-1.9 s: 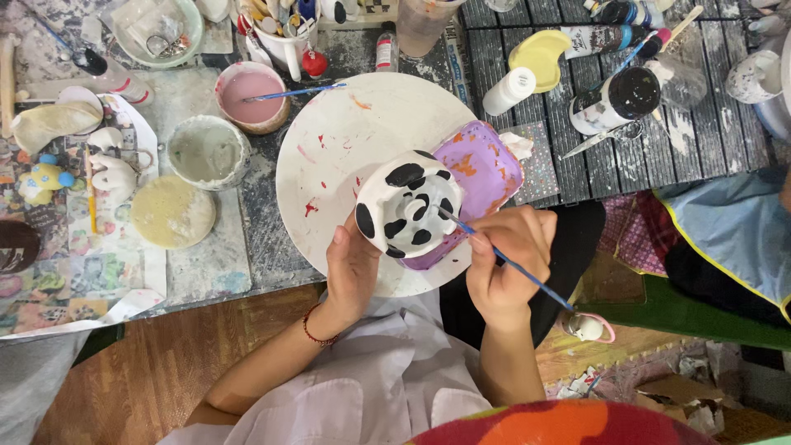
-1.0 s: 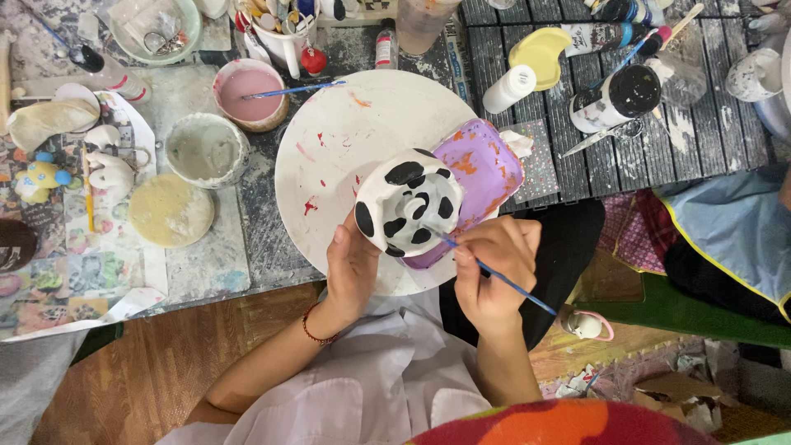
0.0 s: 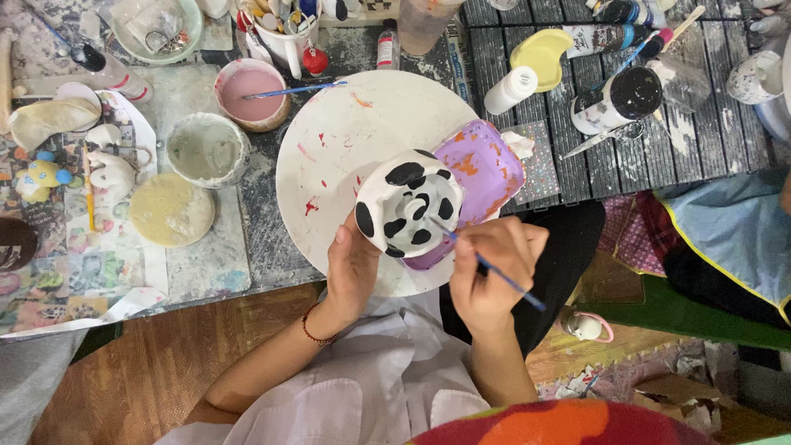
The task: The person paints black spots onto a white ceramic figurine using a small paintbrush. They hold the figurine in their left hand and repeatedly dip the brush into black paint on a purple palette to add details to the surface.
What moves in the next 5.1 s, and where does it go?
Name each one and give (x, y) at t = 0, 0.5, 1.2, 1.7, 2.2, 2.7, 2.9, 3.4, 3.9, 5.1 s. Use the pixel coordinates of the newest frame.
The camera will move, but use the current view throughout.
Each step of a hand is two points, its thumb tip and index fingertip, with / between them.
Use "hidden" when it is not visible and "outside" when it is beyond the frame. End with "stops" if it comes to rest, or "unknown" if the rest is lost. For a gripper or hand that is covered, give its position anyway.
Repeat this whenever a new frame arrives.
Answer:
white ceramic figurine with black spots: (408, 204) (406, 204) (407, 204) (407, 206) (409, 205) (410, 207) (404, 202) (383, 195) (390, 196) (393, 196)
thin blue paintbrush: (487, 263) (473, 272) (490, 273) (510, 269) (494, 267) (489, 260) (550, 293) (517, 232) (523, 228) (476, 252)
left hand: (339, 228)/(385, 194) (337, 228)/(381, 193) (338, 226)/(383, 194) (338, 225)/(384, 194) (340, 227)/(383, 194) (342, 226)/(386, 197) (338, 233)/(377, 194) (321, 228)/(359, 185) (330, 230)/(365, 191) (333, 238)/(363, 193)
right hand: (460, 231)/(465, 244) (447, 245)/(457, 252) (460, 245)/(468, 252) (481, 243)/(485, 249) (466, 230)/(480, 236) (464, 232)/(479, 237) (534, 268)/(537, 263) (505, 214)/(507, 223) (510, 214)/(511, 220) (452, 224)/(465, 225)

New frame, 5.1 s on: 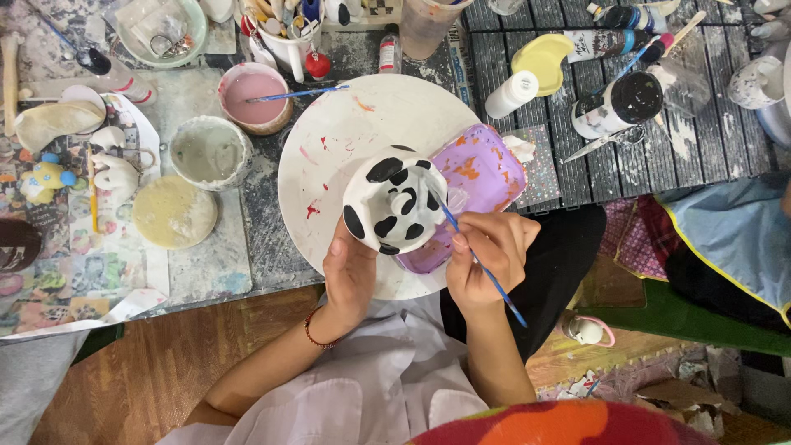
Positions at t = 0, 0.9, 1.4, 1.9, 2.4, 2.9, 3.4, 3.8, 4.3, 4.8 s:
white ceramic figurine with black spots: (394, 200) (397, 200) (397, 200) (400, 201) (400, 203) (401, 201) (401, 202) (402, 200) (404, 203) (410, 205)
thin blue paintbrush: (476, 256) (475, 251) (469, 261) (475, 274) (485, 247) (501, 244) (503, 269) (476, 274) (495, 281) (502, 304)
left hand: (335, 242)/(364, 196) (337, 240)/(364, 197) (343, 242)/(372, 196) (347, 242)/(374, 197) (347, 244)/(374, 197) (349, 242)/(378, 198) (347, 243)/(377, 198) (349, 242)/(376, 197) (349, 242)/(381, 199) (346, 232)/(389, 201)
right hand: (452, 228)/(465, 230) (454, 222)/(465, 228) (451, 236)/(462, 238) (453, 243)/(464, 243) (463, 223)/(472, 223) (477, 222)/(485, 218) (480, 238)/(490, 235) (458, 240)/(468, 240) (474, 253)/(483, 245) (494, 298)/(500, 279)

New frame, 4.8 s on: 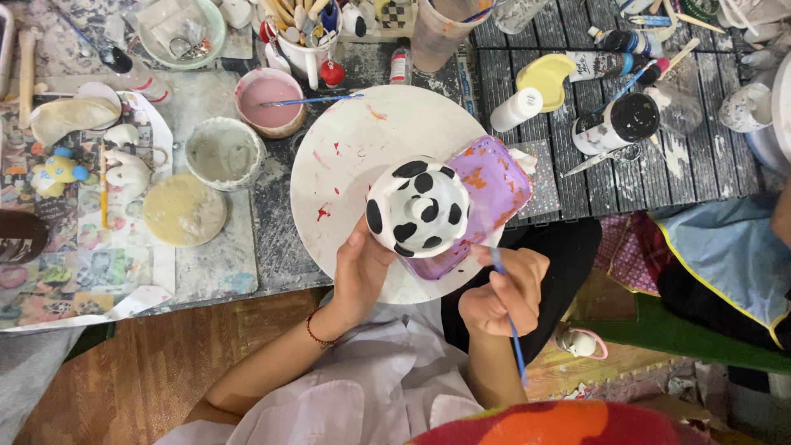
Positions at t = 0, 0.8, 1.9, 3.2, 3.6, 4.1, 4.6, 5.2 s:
white ceramic figurine with black spots: (417, 208) (435, 209) (450, 217) (357, 134) (360, 134) (352, 144) (337, 160) (337, 160)
thin blue paintbrush: (507, 304) (490, 267) (504, 258) (530, 247) (523, 247) (513, 253) (516, 243) (550, 237)
left hand: (354, 231)/(396, 203) (360, 222)/(419, 197) (377, 243)/(434, 214) (292, 123)/(352, 111) (289, 123)/(341, 117) (260, 148)/(300, 137) (227, 185)/(253, 161) (286, 252)/(321, 236)
right hand: (500, 298)/(505, 280) (430, 255)/(469, 281) (444, 258)/(489, 268) (435, 307)/(504, 245) (437, 311)/(494, 248) (435, 304)/(488, 249) (511, 233)/(482, 216) (559, 227)/(532, 218)

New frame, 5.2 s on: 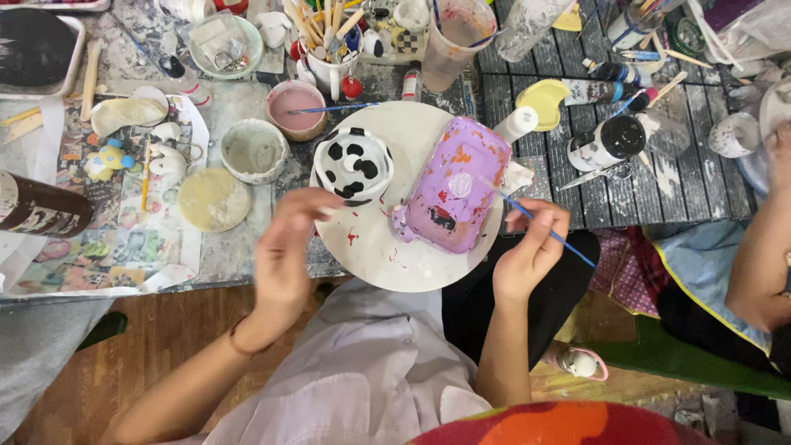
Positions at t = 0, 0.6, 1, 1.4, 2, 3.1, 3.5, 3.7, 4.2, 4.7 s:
thin blue paintbrush: (539, 222) (529, 194) (527, 164) (534, 109) (282, 71) (287, 80) (393, 90) (524, 160) (589, 221) (557, 215)
crumpled white tissue: (518, 177) (518, 177) hidden hidden hidden hidden hidden hidden (537, 174) (521, 178)
left hand: (304, 214)/(335, 204) (412, 203)/(429, 169) (343, 201)/(347, 167) (330, 164)/(322, 110) (217, 142)/(212, 82) (303, 179)/(314, 149) (339, 160)/(347, 136) (413, 168)/(417, 159) (535, 157)/(535, 157) (516, 155)/(519, 156)
right hand: (547, 212)/(523, 207) (537, 183)/(529, 192) (535, 154)/(536, 164) (533, 94)/(529, 107) (269, 88)/(274, 76) (281, 89)/(290, 76) (389, 92)/(403, 95) (541, 157)/(548, 162) (591, 215)/(594, 222) (561, 213)/(562, 219)

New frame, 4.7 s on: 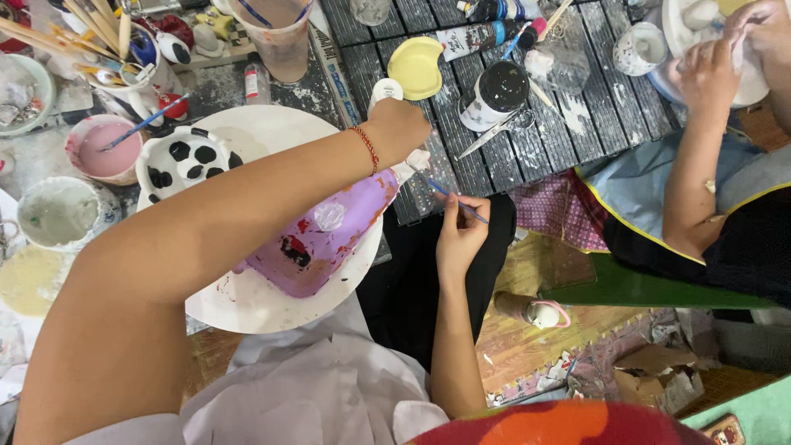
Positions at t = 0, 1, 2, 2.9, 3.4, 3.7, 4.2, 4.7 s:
thin blue paintbrush: (450, 198) (443, 204) (465, 221) outside outside outside outside outside
left hand: (402, 139)/(407, 138) (397, 145)/(411, 150) (406, 139)/(407, 137) outside outside outside (73, 3)/outside outside
right hand: (452, 196)/(456, 201) (444, 209)/(451, 210) (465, 218)/(474, 222) outside outside outside outside outside

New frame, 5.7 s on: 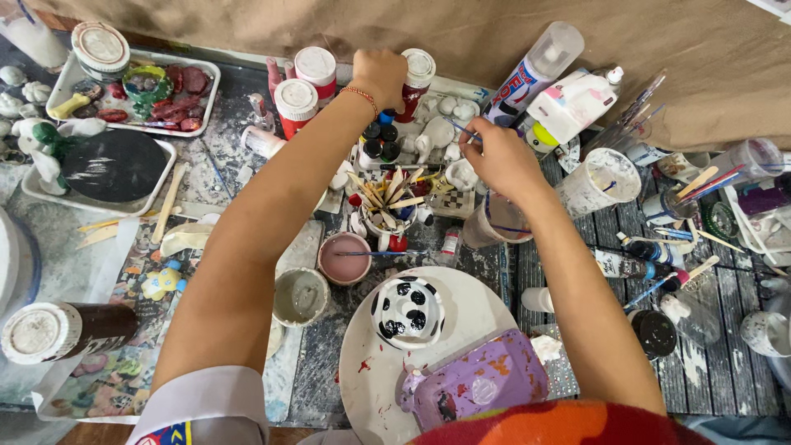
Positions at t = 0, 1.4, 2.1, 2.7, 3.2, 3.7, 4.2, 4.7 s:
thin blue paintbrush: (465, 130) (476, 127) (478, 131) (481, 132) (482, 135) (483, 137) (494, 139) (502, 134)
left hand: (397, 114)/(391, 84) (380, 97)/(384, 82) (386, 99)/(391, 82) (368, 66)/(368, 63) (364, 61)/(362, 59) (369, 65)/(370, 56) (382, 62)/(376, 51) (436, 50)/(431, 47)
right hand: (463, 148)/(467, 142) (472, 145)/(474, 142) (473, 144)/(475, 141) (479, 150)/(484, 144) (478, 149)/(483, 145) (481, 152)/(485, 145) (487, 150)/(492, 144) (486, 143)/(507, 122)

